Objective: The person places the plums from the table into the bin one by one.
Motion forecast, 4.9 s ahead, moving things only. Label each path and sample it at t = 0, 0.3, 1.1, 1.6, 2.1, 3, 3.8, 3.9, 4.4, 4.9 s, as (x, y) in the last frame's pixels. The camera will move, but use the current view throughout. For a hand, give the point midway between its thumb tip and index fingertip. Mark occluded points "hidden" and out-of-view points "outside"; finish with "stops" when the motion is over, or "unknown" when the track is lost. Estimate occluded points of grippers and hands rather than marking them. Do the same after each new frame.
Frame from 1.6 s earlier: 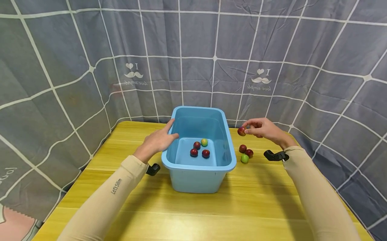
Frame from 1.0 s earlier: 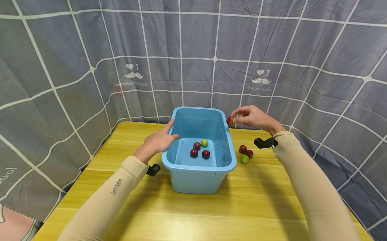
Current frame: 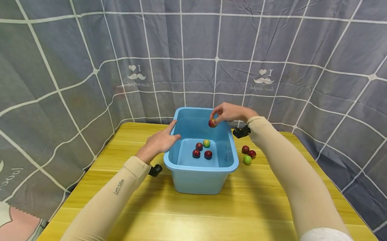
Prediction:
red plum with a yellowish patch: (212, 123) (210, 125) (208, 150) stops
right hand: (210, 122) (207, 125) (205, 129) (211, 125) (228, 123) (250, 132) (257, 144) (257, 145) (256, 150) (254, 152)

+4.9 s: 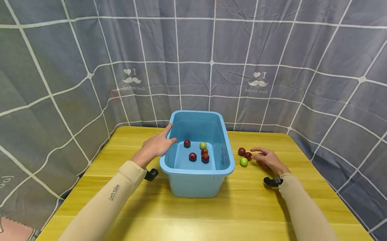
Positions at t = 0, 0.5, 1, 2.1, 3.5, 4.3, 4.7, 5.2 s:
dark red plum: (248, 156) (248, 156) (247, 156) (249, 155) (250, 134) (234, 122) (222, 122) (208, 133)
right hand: (250, 154) (248, 154) (248, 156) (249, 155) (251, 134) (235, 121) (222, 121) (207, 132)

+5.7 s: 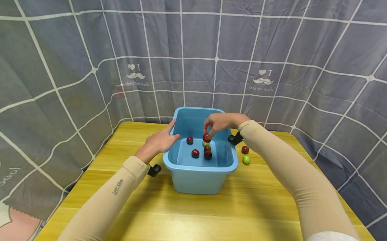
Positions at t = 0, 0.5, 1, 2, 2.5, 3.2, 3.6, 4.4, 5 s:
dark red plum: (207, 138) (201, 162) stops
right hand: (204, 137) (204, 134) (220, 127) (246, 130) (247, 136) (246, 145) (245, 147) stops

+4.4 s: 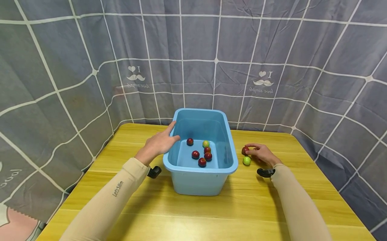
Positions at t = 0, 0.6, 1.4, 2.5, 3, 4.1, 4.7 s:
dark red plum: (245, 151) (245, 151) (247, 145) (246, 131) (243, 125) (221, 121) (209, 124)
right hand: (244, 149) (244, 150) (245, 145) (245, 129) (241, 125) (218, 119) (205, 123)

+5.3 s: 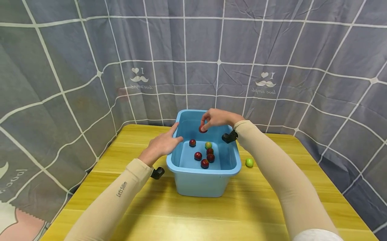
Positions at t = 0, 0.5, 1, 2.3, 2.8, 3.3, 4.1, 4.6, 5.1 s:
dark red plum: (203, 129) (202, 144) stops
right hand: (200, 129) (201, 127) (214, 127) (244, 142) (249, 149) (250, 154) (248, 160) stops

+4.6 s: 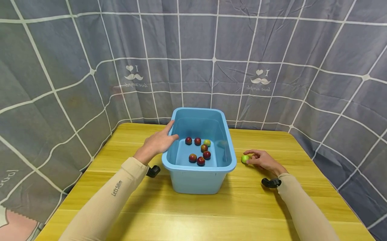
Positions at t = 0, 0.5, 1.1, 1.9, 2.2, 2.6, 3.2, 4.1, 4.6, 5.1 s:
green plum: (245, 159) (245, 159) (246, 157) (247, 143) (245, 138) (242, 131) (238, 122) (222, 118) (212, 119) (202, 122)
right hand: (243, 158) (244, 159) (245, 156) (245, 143) (243, 138) (240, 131) (236, 122) (220, 118) (209, 119) (199, 123)

